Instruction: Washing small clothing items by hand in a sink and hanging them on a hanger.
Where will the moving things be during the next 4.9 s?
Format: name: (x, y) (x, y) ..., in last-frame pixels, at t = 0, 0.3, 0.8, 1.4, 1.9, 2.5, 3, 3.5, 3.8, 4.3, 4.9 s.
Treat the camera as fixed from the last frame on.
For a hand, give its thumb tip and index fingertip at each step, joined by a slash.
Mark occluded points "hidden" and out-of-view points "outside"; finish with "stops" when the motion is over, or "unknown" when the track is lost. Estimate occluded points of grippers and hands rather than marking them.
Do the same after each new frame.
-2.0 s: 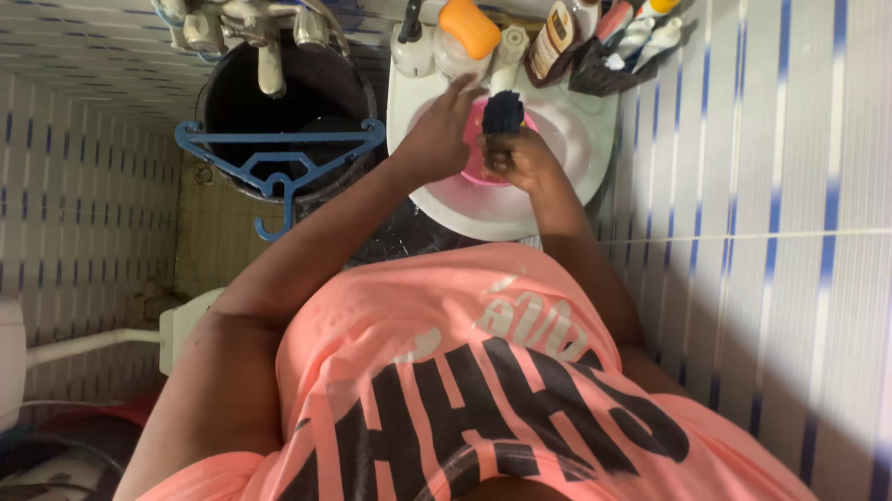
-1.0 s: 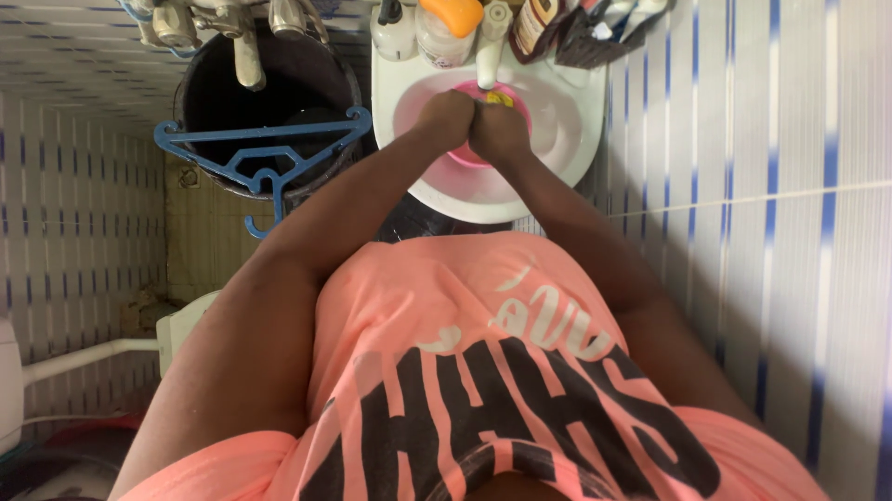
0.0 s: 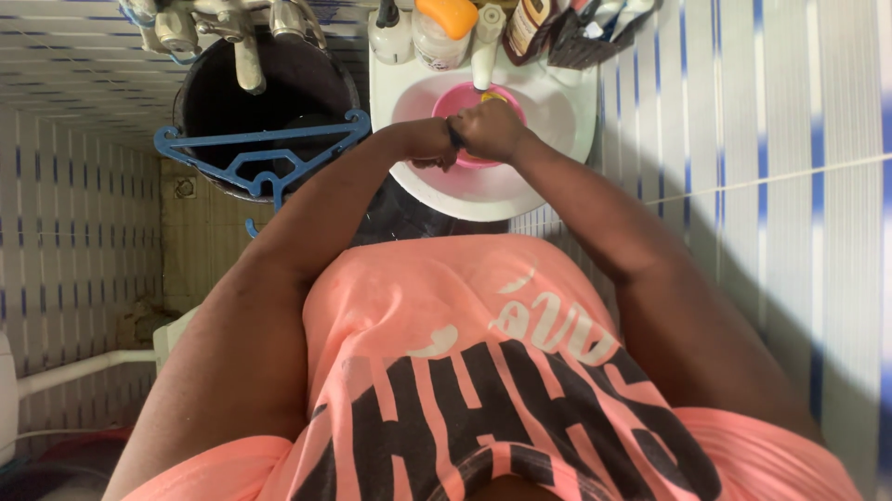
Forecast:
navy blue underwear: (454, 132) (455, 127) (417, 128) (347, 153) (345, 181) (398, 153) (393, 147) (334, 217) (290, 186) (278, 195) (342, 220)
left hand: (449, 168)/(443, 163) (452, 153)/(442, 152) (399, 127)/(396, 94) (242, 141)/(279, 120) (172, 150)/(207, 115) (191, 146)/(215, 145) (330, 181)/(328, 144) (344, 205)/(334, 148) (226, 156)/(289, 133) (221, 172)/(298, 136) (274, 219)/(256, 150)
right hand: (463, 137)/(458, 128) (462, 128)/(459, 119) (429, 160)/(437, 107) (428, 109)/(421, 106) (479, 102)/(479, 89) (645, 34)/(638, 21) (430, 31)/(426, 5) (287, 156)/(245, 115) (372, 175)/(343, 122) (373, 184)/(354, 176) (425, 162)/(425, 161)

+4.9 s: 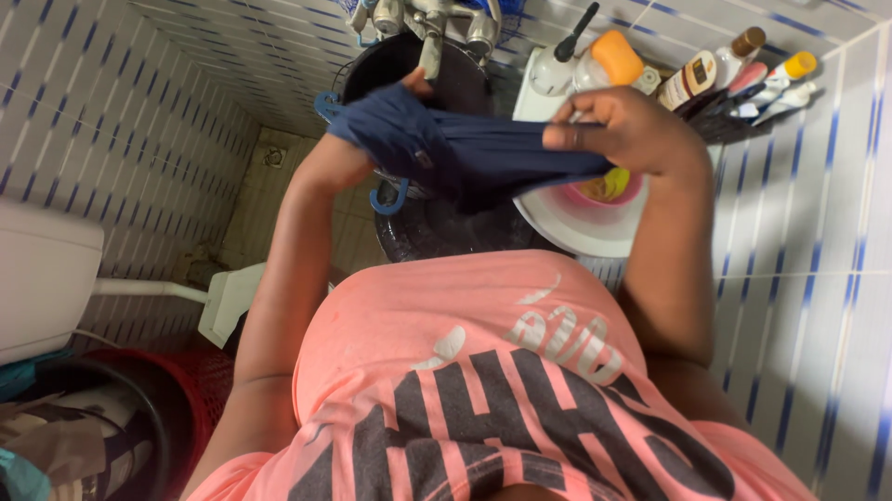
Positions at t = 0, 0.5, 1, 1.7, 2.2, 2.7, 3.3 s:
navy blue underwear: (467, 156) (575, 126) (537, 165) (536, 114) (531, 87) (509, 95) (627, 140)
left hand: (411, 137)/(420, 74) (420, 215)/(451, 202) (508, 111)/(532, 88) (416, 128)/(393, 105) unknown
right hand: (563, 122)/(559, 126) (662, 35)/(665, 24) (620, 102)/(623, 88) (707, 107)/(740, 76) (696, 106)/(740, 90) (691, 77)/(709, 57) (691, 73)/(695, 58)

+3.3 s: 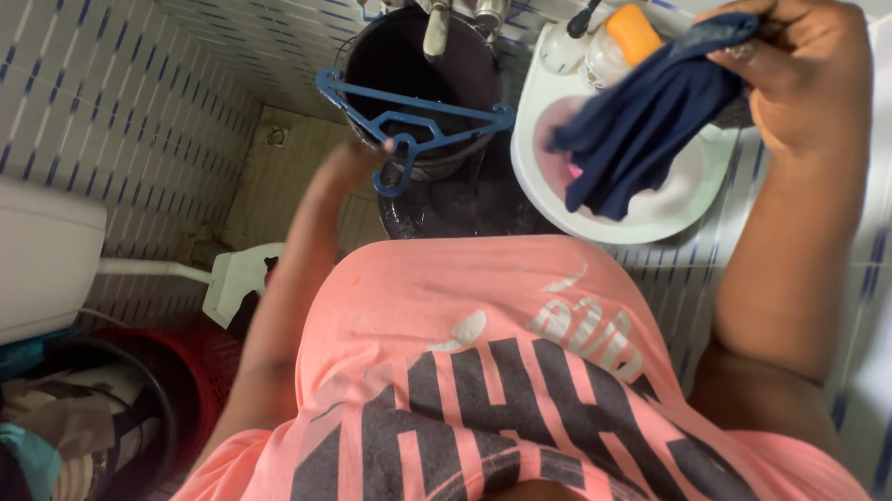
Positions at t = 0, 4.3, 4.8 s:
navy blue underwear: (641, 125) (572, 115) (561, 118)
blue plastic hanger: (411, 120) (513, 101) (514, 125)
left hand: (393, 149)/(385, 143) (460, 89)/(470, 79) (508, 154)/(517, 146)
right hand: (715, 55)/(720, 39) (665, 24)/(688, 4) (578, 35)/(616, 43)

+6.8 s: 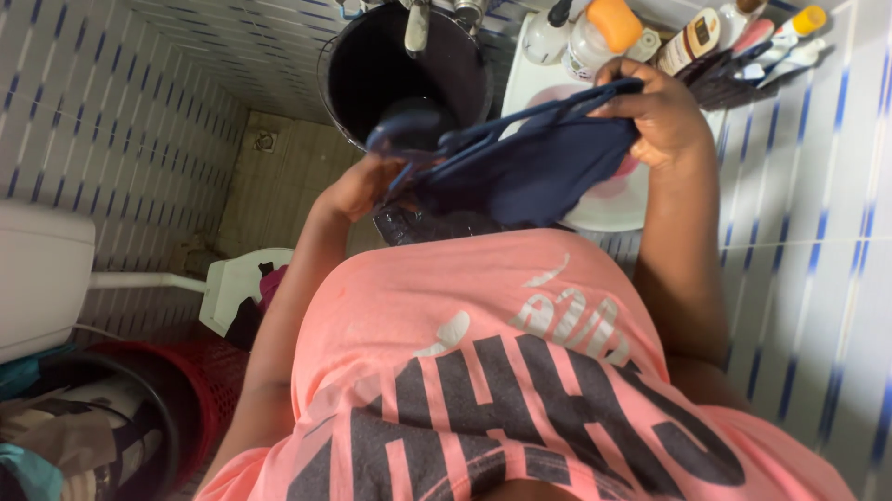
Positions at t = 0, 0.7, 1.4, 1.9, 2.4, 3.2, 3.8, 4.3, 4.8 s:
navy blue underwear: (527, 174) (493, 165) (509, 166) (503, 164) (508, 163) (459, 113) (458, 118) (461, 94) (483, 82)
blue plastic hanger: (488, 132) (487, 109) (485, 109) (488, 107) (496, 110) (462, 56) (456, 58) (475, 10) outside
left hand: (399, 156)/(428, 157) (428, 191)/(432, 179) (427, 198)/(428, 184) (428, 200)/(436, 176) (428, 201)/(433, 177) (358, 139)/(338, 114) (370, 152)/(342, 95) (374, 121)/(365, 120) (364, 135)/(365, 131)
right hand: (598, 112)/(605, 92) (567, 106)/(576, 105) (581, 82)/(590, 88) (569, 87)/(578, 85) (607, 79)/(623, 88) (578, 34)/(605, 31) (581, 55)/(593, 48) (595, 39)/(624, 45) (651, 43)/(676, 52)

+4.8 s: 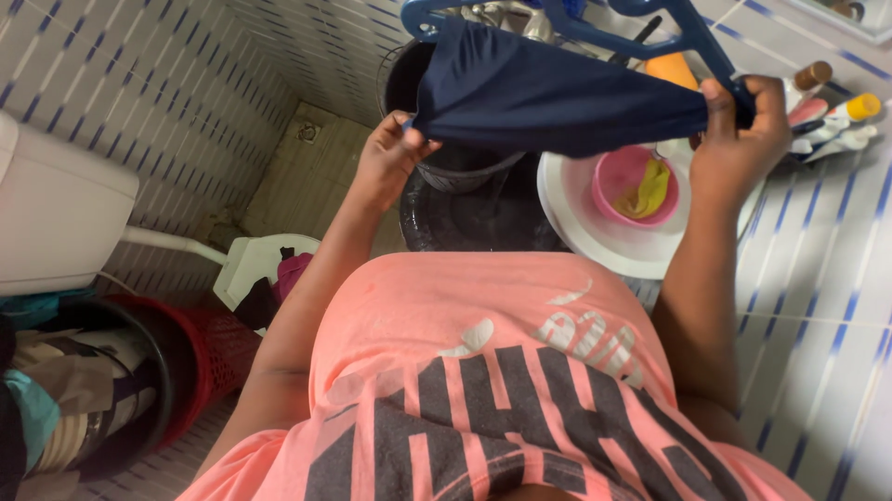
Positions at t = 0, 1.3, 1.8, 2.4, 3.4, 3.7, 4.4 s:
navy blue underwear: (537, 97) (546, 110) (543, 104) (519, 133) (490, 148) (503, 128) (496, 149)
blue plastic hanger: (613, 21) (625, 19) (602, 24) (553, 51) (497, 64) (494, 77) (495, 94)
left hand: (411, 129)/(413, 125) (419, 170)/(397, 182) (416, 149)/(395, 131) (408, 110)/(408, 106) (397, 106)/(385, 108) (405, 115)/(390, 119) (416, 124)/(406, 125)
right hand: (706, 88)/(729, 101) (726, 88)/(749, 94) (712, 95)/(735, 99) (677, 96)/(704, 100) (678, 99)/(683, 92) (612, 118)/(621, 104) (600, 123)/(608, 119)

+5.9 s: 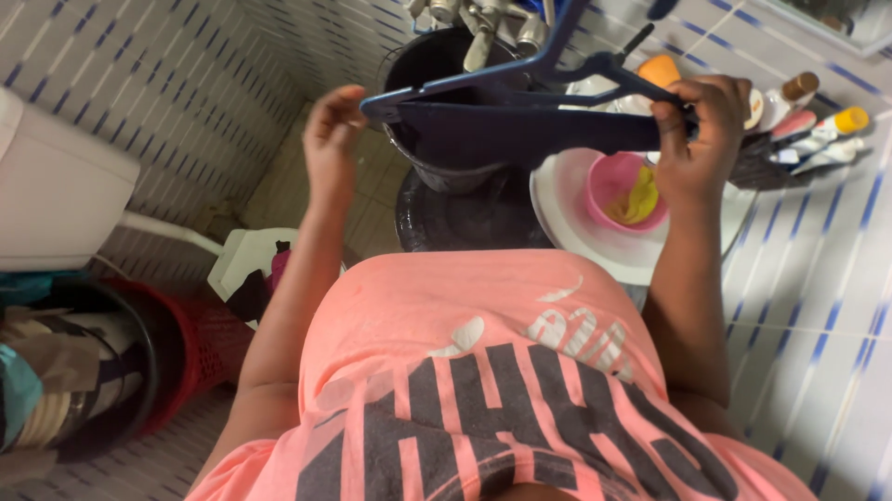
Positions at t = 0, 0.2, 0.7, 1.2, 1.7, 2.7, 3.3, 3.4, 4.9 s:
navy blue underwear: (509, 134) (535, 130) (559, 128) (555, 137) (554, 116) (458, 131) (358, 57) (312, 59) outside
blue plastic hanger: (557, 78) (576, 74) (652, 58) (619, 68) (632, 49) (481, 25) outside outside hidden
left hand: (355, 118)/(357, 97) (413, 136)/(414, 121) (435, 151)/(446, 147) (434, 145)/(435, 121) (435, 154)/(432, 151) (357, 194)/(350, 159) (304, 203)/(309, 190) (298, 203)/(302, 191) (238, 154)/(249, 150)
right hand: (651, 105)/(667, 103) (668, 110)/(687, 106) (745, 119)/(753, 123) (723, 119)/(743, 124) (730, 117)/(741, 119) (611, 50)/(627, 48) outside outside outside

